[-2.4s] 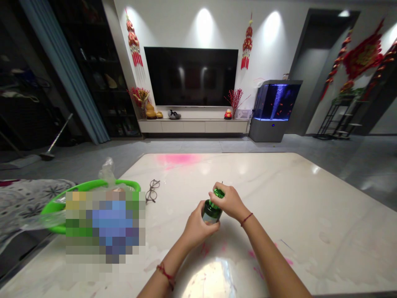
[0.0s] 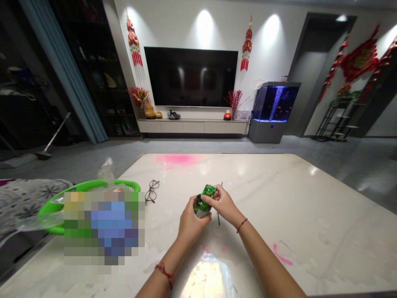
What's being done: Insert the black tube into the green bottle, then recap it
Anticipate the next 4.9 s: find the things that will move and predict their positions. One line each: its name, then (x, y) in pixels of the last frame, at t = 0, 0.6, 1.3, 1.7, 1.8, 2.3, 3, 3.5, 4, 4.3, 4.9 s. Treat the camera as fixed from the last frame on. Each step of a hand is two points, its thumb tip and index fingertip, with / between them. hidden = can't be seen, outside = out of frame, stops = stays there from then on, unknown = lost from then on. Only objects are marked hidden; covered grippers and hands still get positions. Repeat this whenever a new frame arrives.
shiny green bottle cap: (209, 193) (205, 193) (206, 191) (207, 191) (207, 192) (211, 193) (210, 192) (213, 195) (215, 189) (226, 188) (227, 199)
right hand: (203, 198)/(210, 195) (206, 199)/(206, 188) (206, 198)/(210, 181) (209, 198)/(209, 182) (209, 198)/(208, 184) (204, 198)/(207, 187) (201, 194)/(211, 197) (206, 198)/(212, 198) (212, 196)/(214, 186) (221, 192)/(228, 186) (226, 203)/(227, 198)

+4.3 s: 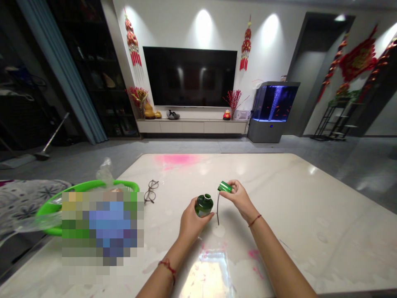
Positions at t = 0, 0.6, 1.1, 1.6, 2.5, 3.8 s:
shiny green bottle cap: (225, 188) (227, 198) (227, 204) (227, 202) (223, 197) (232, 207)
left hand: (213, 213)/(204, 200) (213, 209)/(202, 197) (213, 208)/(203, 196) (213, 206)/(202, 194) (211, 207)/(200, 194) (226, 216)/(230, 201)
right hand: (220, 192)/(228, 186) (226, 202)/(227, 198) (227, 212)/(229, 204) (228, 210)/(229, 204) (225, 205)/(226, 200) (231, 210)/(228, 201)

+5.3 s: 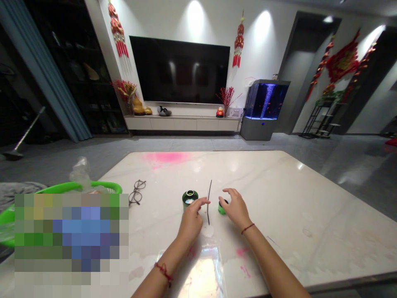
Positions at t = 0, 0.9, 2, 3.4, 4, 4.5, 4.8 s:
green glass bottle: (190, 201) (190, 201) (189, 203) (194, 208) stops
shiny green bottle cap: (222, 207) (214, 208) stops
left hand: (196, 218)/(210, 203) (179, 212)/(182, 200) (196, 209)/(189, 196) (198, 211)/(191, 196) (193, 201)/(191, 197) stops
right hand: (221, 198)/(222, 192) (205, 211)/(205, 214) (216, 181)/(215, 179) (198, 195)/(196, 195) (197, 195)/(196, 195) (199, 194)/(197, 193) (208, 190)/(205, 189)

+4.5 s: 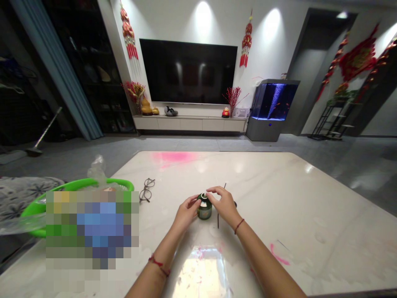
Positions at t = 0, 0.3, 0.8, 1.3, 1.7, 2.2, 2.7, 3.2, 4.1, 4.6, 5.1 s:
thin black tube: (220, 205) (220, 205) (220, 205) (219, 203) (210, 203) (209, 206) (208, 207) (216, 185) (213, 178) (221, 186) (225, 189)
left hand: (203, 199)/(200, 196) (203, 199)/(201, 196) (203, 200)/(201, 196) (203, 200)/(201, 196) (203, 200)/(201, 196) (203, 200)/(201, 196) (203, 200)/(201, 196) (198, 198)/(195, 196) (207, 204)/(208, 205) (212, 209)/(212, 211) (205, 199)/(208, 204)
right hand: (208, 193)/(206, 192) (217, 190)/(214, 188) (222, 205)/(221, 209) (217, 209)/(217, 213) (215, 210)/(215, 214) (217, 212)/(216, 215) (220, 209)/(218, 212) (219, 195)/(218, 200) (211, 193)/(210, 193) (226, 190)/(221, 185) (229, 187)/(226, 185)

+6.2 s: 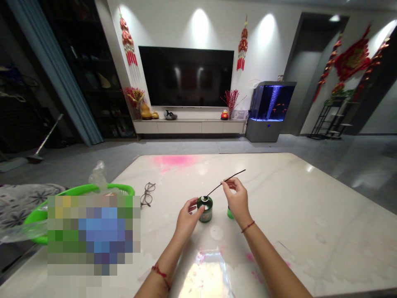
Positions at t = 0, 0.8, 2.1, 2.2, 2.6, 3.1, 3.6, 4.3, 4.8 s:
green glass bottle: (205, 209) (205, 209) (205, 210) (205, 210) (203, 210) (201, 208) (197, 193) (197, 183) (197, 181)
thin black tube: (225, 181) (211, 191) (210, 192) (210, 192) (209, 193) (209, 190) (205, 178) (203, 170) (202, 168)
left hand: (205, 206)/(199, 199) (206, 209)/(199, 200) (206, 209)/(200, 199) (205, 209)/(200, 199) (201, 210)/(200, 205) (189, 216)/(191, 213) (191, 227)/(192, 217) stops
right hand: (223, 182)/(224, 183) (212, 194)/(210, 194) (224, 210)/(223, 199) (219, 214)/(217, 199) (204, 219)/(209, 200) (200, 220)/(205, 207) (197, 205)/(204, 194) (196, 193)/(204, 184) (196, 190)/(204, 182)

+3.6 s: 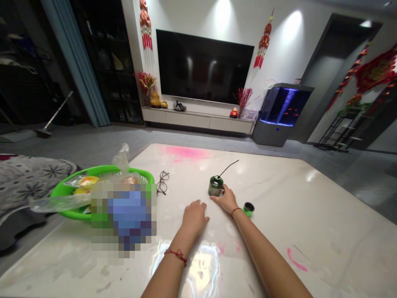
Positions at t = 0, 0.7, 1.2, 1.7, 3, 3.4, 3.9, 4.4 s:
green glass bottle: (216, 186) (213, 176) (213, 174) (213, 171) stops
thin black tube: (223, 172) (220, 164) (219, 162) (219, 159) (221, 156) stops
left hand: (207, 218)/(207, 209) (209, 217)/(207, 206) (209, 217)/(206, 206) (210, 218)/(206, 206) (210, 216)/(209, 210) (207, 204)/(210, 210) (211, 199)/(215, 188) (212, 202)/(214, 191)
right hand: (211, 197)/(218, 188) (209, 186)/(217, 178) (209, 182)/(216, 176) (209, 179)/(216, 173) (226, 212)/(223, 209) (228, 208)/(224, 212) (236, 200)/(230, 198) (230, 202)/(228, 195)

